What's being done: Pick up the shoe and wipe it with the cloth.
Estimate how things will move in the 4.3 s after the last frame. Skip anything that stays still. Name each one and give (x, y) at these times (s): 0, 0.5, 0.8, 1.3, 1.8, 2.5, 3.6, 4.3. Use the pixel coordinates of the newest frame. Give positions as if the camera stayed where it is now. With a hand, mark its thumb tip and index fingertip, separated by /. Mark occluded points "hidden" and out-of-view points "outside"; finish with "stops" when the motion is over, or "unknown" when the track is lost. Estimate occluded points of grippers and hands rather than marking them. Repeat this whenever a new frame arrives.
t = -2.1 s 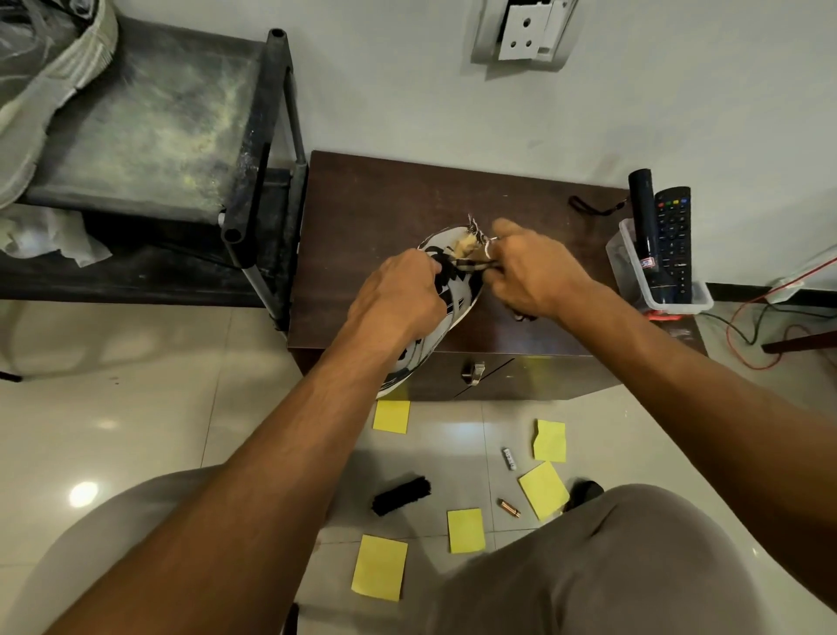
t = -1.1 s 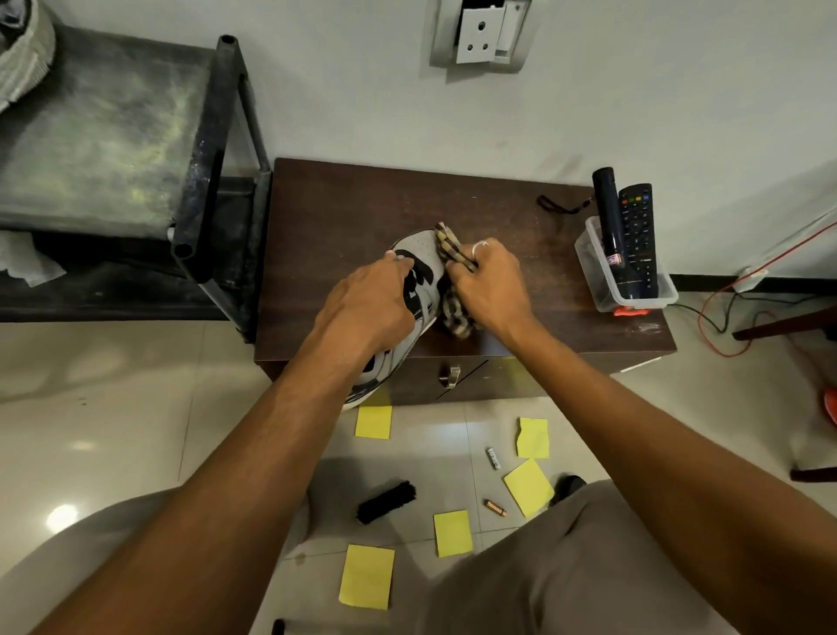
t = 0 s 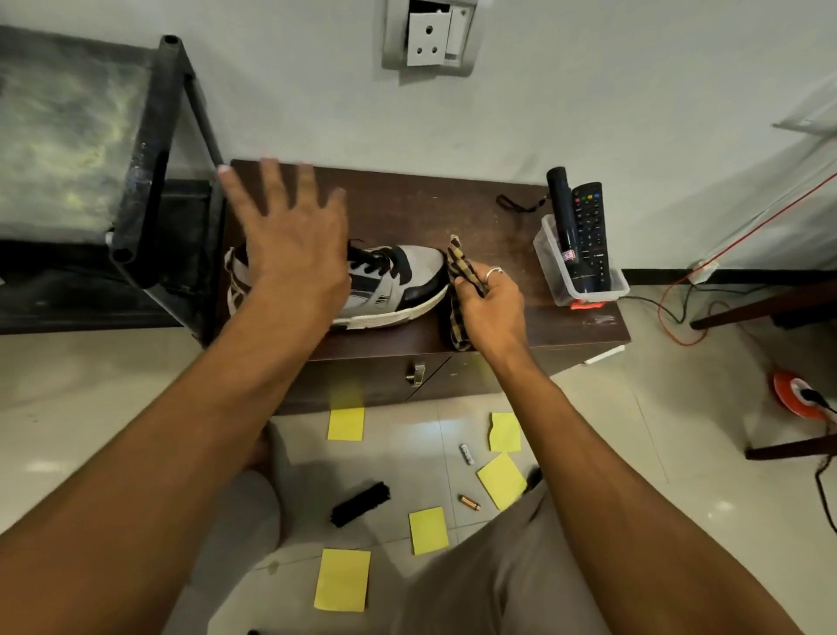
gray and black sneaker: (343, 284) (331, 279) (331, 277) (318, 258) (310, 254) (322, 256) (336, 247) (334, 246)
checkered cloth: (460, 288) (422, 291) (435, 276) (440, 302) (421, 297) (425, 315) (377, 296) (372, 292)
left hand: (338, 279)/(339, 183) (317, 266)/(321, 232) (311, 263)/(326, 242) (343, 272)/(366, 221) (375, 330)/(368, 244) (376, 331)/(378, 245) (345, 264)/(295, 215) (342, 267)/(297, 214)
right hand: (460, 275)/(455, 260) (416, 298)/(415, 280) (438, 287)/(440, 264) (440, 293)/(430, 276) (420, 287)/(422, 307) (421, 306)/(434, 325) (380, 286)/(379, 301) (377, 282)/(375, 290)

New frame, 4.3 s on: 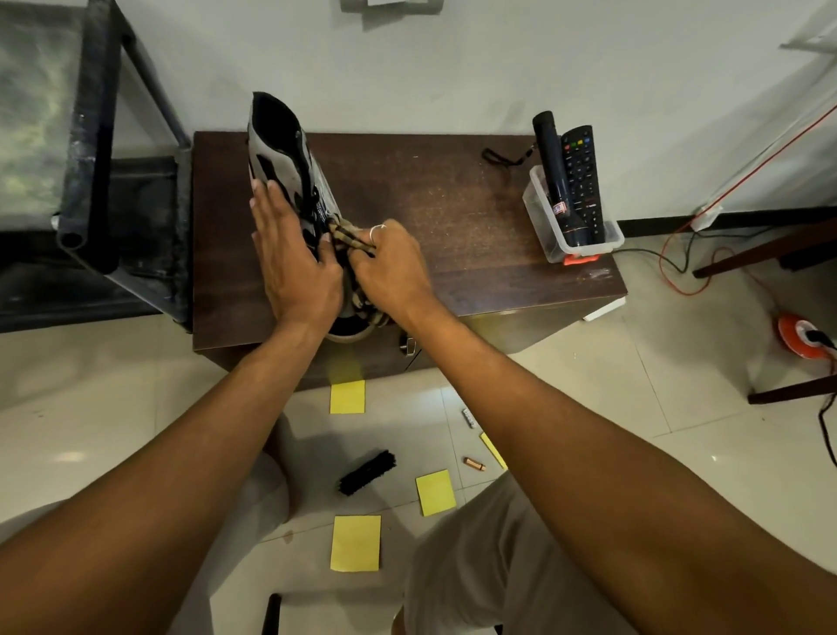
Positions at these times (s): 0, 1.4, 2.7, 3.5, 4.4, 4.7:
checkered cloth: (353, 262) (317, 293) (363, 271) (381, 348) (357, 338) (382, 330)
left hand: (319, 237)/(264, 184) (333, 248)/(284, 135) (333, 199)/(270, 140) (317, 205)/(272, 151) stops
right hand: (356, 250)/(356, 260) (350, 305)/(335, 293) (364, 260)/(343, 270) (376, 334)/(361, 338) (359, 345)/(359, 328) (382, 337)/(378, 324)

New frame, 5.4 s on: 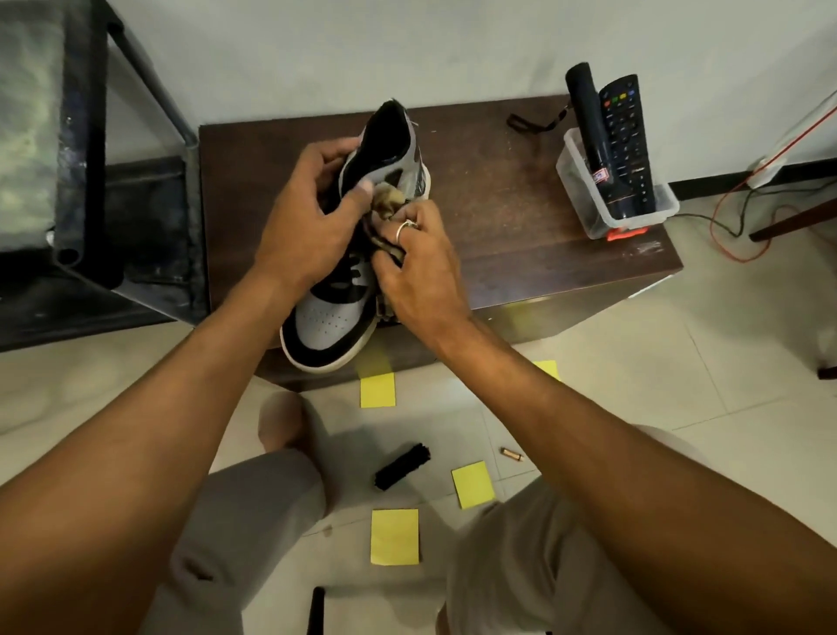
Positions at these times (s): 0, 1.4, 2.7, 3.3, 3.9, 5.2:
checkered cloth: (385, 225) (393, 227) (398, 199) (393, 235) (409, 186) (404, 184)
left hand: (368, 187)/(357, 150) (358, 172)/(353, 141) (352, 173)/(350, 145) stops
right hand: (377, 247)/(376, 238) (387, 244)/(389, 237) (403, 216)/(398, 205) (397, 250)/(392, 257) (421, 201)/(418, 179) (413, 196)/(405, 193)

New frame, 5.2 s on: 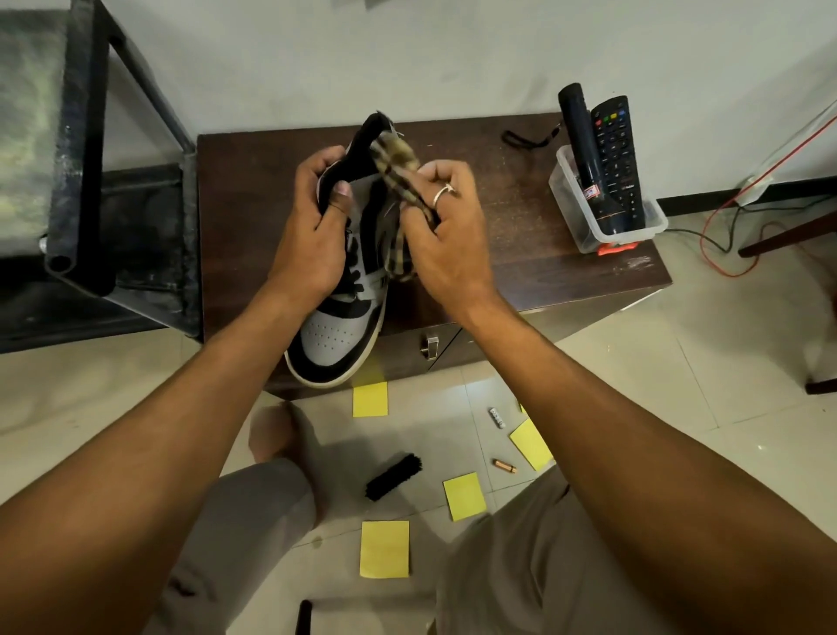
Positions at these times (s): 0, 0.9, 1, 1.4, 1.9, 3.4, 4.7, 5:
checkered cloth: (398, 196) (403, 264) (396, 286) (388, 273) (382, 265) (384, 259) (379, 308) (400, 325)
left hand: (345, 183)/(344, 154) (360, 182)/(341, 153) (387, 203)/(345, 156) (372, 213)/(343, 157) (366, 212)/(341, 157) stops
right hand: (406, 209)/(399, 205) (406, 260)/(399, 261) (396, 279)/(388, 281) (396, 275)/(388, 284) (390, 281)/(386, 254) (385, 271)/(379, 260) (381, 303)/(368, 305) (403, 299)/(405, 324)

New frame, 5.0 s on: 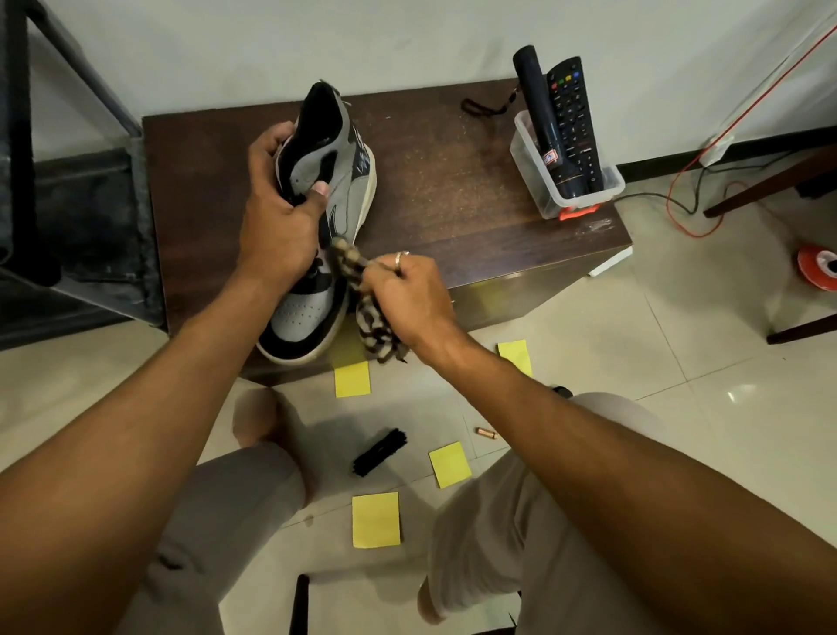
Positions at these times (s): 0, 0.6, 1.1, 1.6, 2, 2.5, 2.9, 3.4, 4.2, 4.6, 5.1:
checkered cloth: (365, 299) (348, 284) (345, 294) (357, 301) (355, 286) (348, 251) (345, 224) (337, 219) (322, 207) (323, 172) (366, 164)
left hand: (321, 187)/(292, 135) (316, 182)/(281, 127) (316, 180)/(278, 126) (317, 183)/(280, 129) (319, 178)/(280, 130) (307, 179)/(285, 130) (297, 175)/(282, 129) (296, 174)/(280, 131) (269, 146)/(280, 125) stops
right hand: (367, 273)/(370, 298) (356, 271)/(358, 289) (346, 285)/(351, 305) (354, 274)/(368, 298) (351, 268)/(364, 289) (346, 250)/(347, 264) (344, 230)/(336, 228) (339, 231)/(333, 230) (327, 224)/(317, 225) (335, 206)/(323, 177) (372, 174)/(358, 179)

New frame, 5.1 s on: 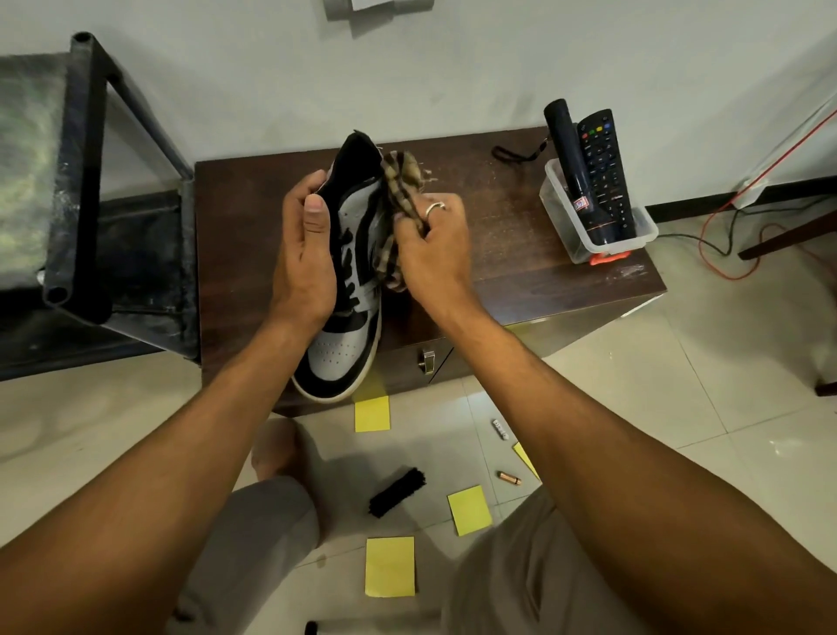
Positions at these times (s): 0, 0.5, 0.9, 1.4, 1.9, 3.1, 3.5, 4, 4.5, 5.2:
checkered cloth: (399, 212) (383, 279) (365, 258) (424, 215) (383, 238) (382, 271) (411, 232) (411, 258) (405, 240) (383, 276)
left hand: (311, 198)/(322, 176) (311, 201)/(321, 178) (314, 202)/(321, 178) (351, 196)/(330, 173) (350, 206)/(343, 178) (340, 202)/(344, 176) (403, 224)/(361, 155) (387, 225)/(351, 151) (365, 215)/(349, 151) (354, 207)/(346, 150)
right hand: (404, 221)/(391, 226) (389, 270)/(403, 290) (357, 261)/(354, 256) (431, 217)/(424, 215) (381, 247)/(379, 239) (390, 272)/(384, 280) (412, 234)/(404, 242) (413, 252)/(406, 242) (411, 241)/(406, 244) (379, 280)/(377, 266)

